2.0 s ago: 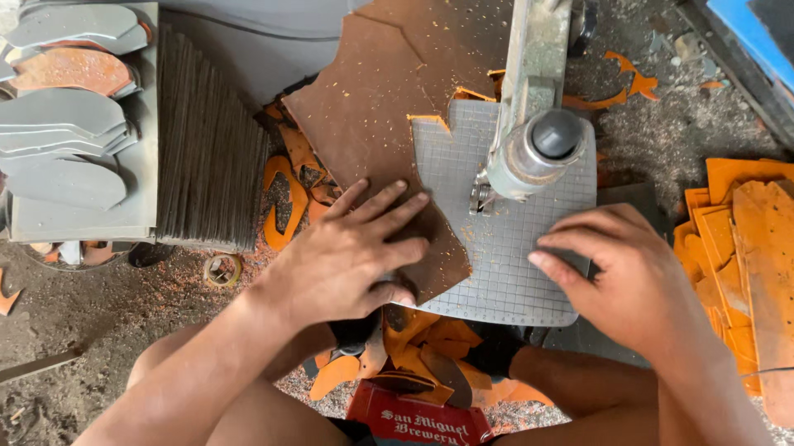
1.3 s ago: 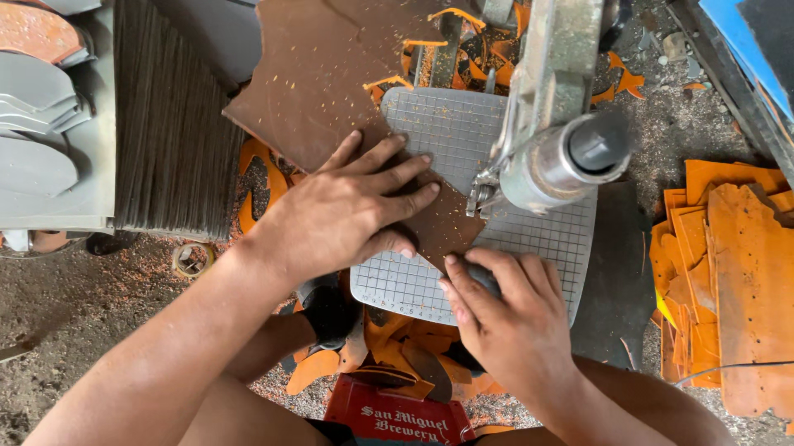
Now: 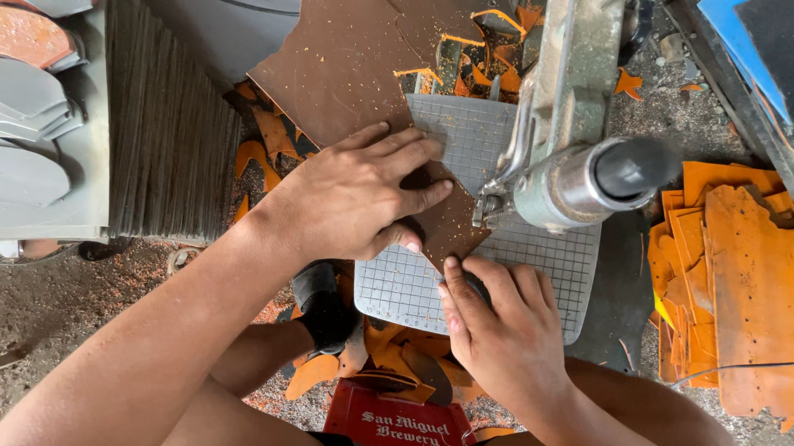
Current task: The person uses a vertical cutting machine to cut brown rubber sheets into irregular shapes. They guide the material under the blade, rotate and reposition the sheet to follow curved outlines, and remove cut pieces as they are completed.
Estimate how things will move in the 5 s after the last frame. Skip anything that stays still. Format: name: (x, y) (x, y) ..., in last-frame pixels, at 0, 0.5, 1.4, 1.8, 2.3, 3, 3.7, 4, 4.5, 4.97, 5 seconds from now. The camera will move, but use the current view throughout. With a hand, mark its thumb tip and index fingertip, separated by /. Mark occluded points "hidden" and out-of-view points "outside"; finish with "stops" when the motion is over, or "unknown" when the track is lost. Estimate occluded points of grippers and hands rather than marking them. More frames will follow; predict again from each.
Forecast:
large brown rubber sheet: (360, 81) (351, 79) (339, 80) (308, 87) (240, 248) (312, 352) (313, 321) (315, 323) (317, 324) (306, 316) (306, 316)
left hand: (415, 252)/(445, 189) (416, 251)/(442, 183) (421, 238)/(441, 169) (439, 220)/(438, 151) (406, 348)/(406, 276) (366, 421)/(379, 362) (352, 393)/(374, 342) (362, 398)/(375, 344) (378, 414)/(385, 356) (351, 392)/(371, 343) (348, 390)/(369, 341)
right hand: (441, 298)/(450, 262) (448, 300)/(455, 257) (453, 283)/(456, 241) (456, 268)/(469, 229) (497, 299)/(477, 260) (522, 284)/(486, 250) (520, 276)/(486, 238) (519, 275)/(486, 237) (522, 272)/(492, 235) (492, 285)/(504, 248) (488, 284)/(503, 248)

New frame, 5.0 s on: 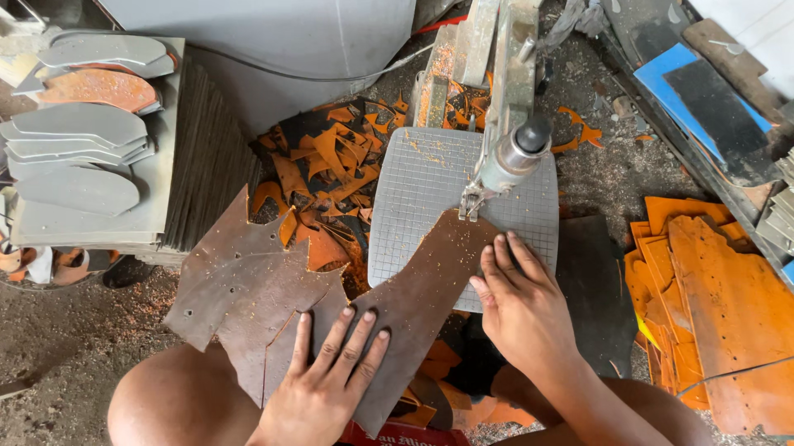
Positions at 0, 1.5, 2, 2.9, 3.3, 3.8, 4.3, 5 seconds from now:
large brown rubber sheet: (323, 310) (325, 278) (332, 278) (354, 310) (372, 327) (370, 318) (368, 305) (370, 287)
left hand: (357, 380)/(377, 332) (354, 352)/(385, 305) (367, 345)/(393, 298) (431, 350)/(436, 302) (461, 354)/(464, 308) (461, 345)/(465, 297) (451, 336)/(461, 286) (446, 321)/(461, 270)
right hand: (476, 281)/(487, 251) (481, 258)/(489, 230) (487, 246)/(489, 215) (485, 228)/(486, 206) stops

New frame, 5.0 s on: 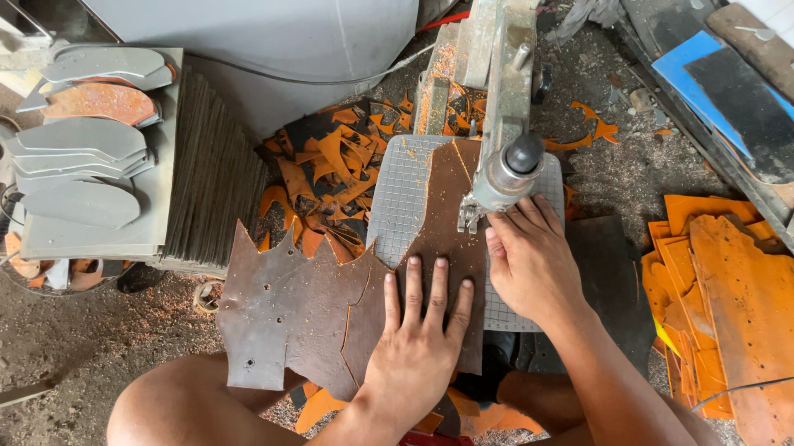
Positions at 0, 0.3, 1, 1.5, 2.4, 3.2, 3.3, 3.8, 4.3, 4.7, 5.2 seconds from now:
large brown rubber sheet: (370, 297) (372, 298) (383, 295) (395, 298) (434, 303) (458, 297) (460, 299) (481, 291) (499, 300) (512, 284) (543, 256)
left hand: (448, 333)/(463, 280) (456, 326)/(466, 272) (399, 437)/(400, 310) (369, 371)/(423, 309) (467, 368)/(472, 310) (508, 355)/(505, 288) (515, 354)/(511, 286) (548, 323)/(531, 256) (576, 297)/(543, 223) (417, 313)/(412, 306) (411, 261)/(391, 204)
right hand: (490, 233)/(489, 215) (492, 232)/(488, 210) (479, 370)/(491, 299) (494, 354)/(500, 297) (538, 315)/(525, 264) (552, 271)/(552, 241) (556, 266)/(557, 236) (583, 254)/(588, 230) (608, 256)/(611, 232) (457, 363)/(516, 283) (495, 319)/(506, 243)

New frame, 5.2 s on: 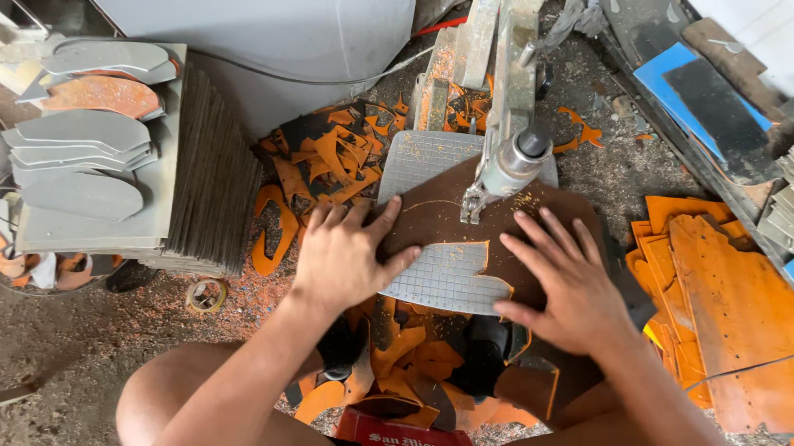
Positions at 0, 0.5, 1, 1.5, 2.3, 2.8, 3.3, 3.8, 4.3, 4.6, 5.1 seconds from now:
large brown rubber sheet: (540, 248) (540, 225) (533, 218) (533, 212) (551, 160) (527, 288) (507, 296) (410, 262) (394, 189) (392, 184) (397, 164)
rounded brown rubber cutout: hidden hidden hidden hidden (442, 184) (406, 297) hidden hidden hidden hidden hidden
left hand: (413, 254)/(393, 199) (425, 263)/(405, 198) (435, 267)/(406, 209) (436, 257)/(410, 200) (442, 214)/(430, 160) (407, 316)/(389, 279) (520, 434)/(492, 327) (353, 337)/(413, 289) (454, 319)/(409, 225) (454, 312)/(407, 225) (458, 285)/(410, 201)
right hand: (494, 309)/(504, 236) (498, 282)/(522, 222) (510, 272)/(520, 217) (508, 266)/(525, 213) (528, 221)/(539, 160) (517, 286)/(540, 256) (524, 322)/(552, 273) (545, 302)/(519, 276) (498, 298)/(496, 269) (500, 298)/(496, 272) (503, 277)/(500, 251)

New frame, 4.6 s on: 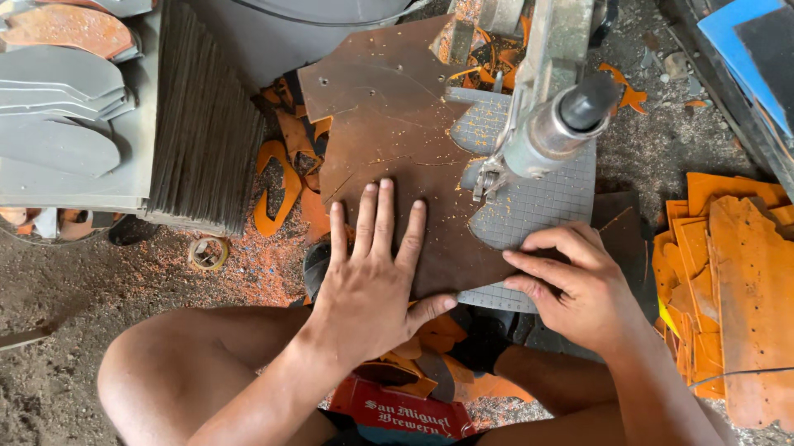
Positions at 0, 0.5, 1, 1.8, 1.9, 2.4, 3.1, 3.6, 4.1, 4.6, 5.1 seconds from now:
large brown rubber sheet: (397, 149) (405, 125) (437, 111) (448, 108) (452, 106) (464, 102) (461, 92) (420, 84) (360, 103) (339, 140) (329, 165)
left hand: (458, 299)/(412, 198) (465, 269)/(417, 170) (466, 250)/(439, 141) (465, 247)/(452, 136) (462, 244)/(453, 135) (465, 234)/(459, 123) (470, 219)/(461, 107) (469, 215)/(435, 114) (416, 274)/(448, 166) (410, 275)/(428, 193) (427, 277)/(427, 184)
right hand: (511, 285)/(510, 256) (517, 262)/(517, 233) (507, 252)/(513, 228) (504, 250)/(513, 234) (500, 250)/(512, 236) (501, 240)/(517, 230) (510, 220)/(523, 210) (514, 212)/(535, 191) (531, 179)/(547, 154) (529, 166)/(539, 142) (533, 171)/(542, 150)

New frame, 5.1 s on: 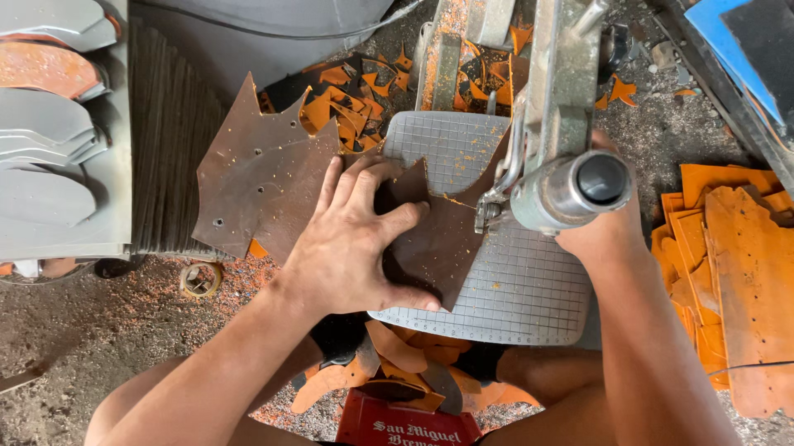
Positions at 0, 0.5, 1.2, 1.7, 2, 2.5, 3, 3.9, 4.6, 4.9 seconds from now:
large brown rubber sheet: (320, 198) (327, 196) (408, 340) (417, 386) (441, 327) (426, 305) (418, 293) (411, 279) (429, 282) (429, 277)
curved brown rubber offcut strip: (499, 155) (503, 85) stops
left hand: (431, 307)/(424, 211) (464, 258)/(429, 168) (346, 362)/(305, 314) (326, 386)/(318, 378) (360, 302)/(331, 282) (428, 398)/(414, 319) (414, 373)/(426, 313) (408, 344)/(423, 284) (472, 351)/(462, 292) (471, 344)/(463, 284)
right hand: (531, 185)/(539, 164) (533, 200)/(530, 185) (476, 333)/(496, 274) (506, 388)/(516, 333) (535, 342)/(539, 269) (529, 314)/(528, 248) (525, 311)/(531, 249) (519, 297)/(526, 235) (544, 260)/(557, 207) (543, 253)/(549, 200)

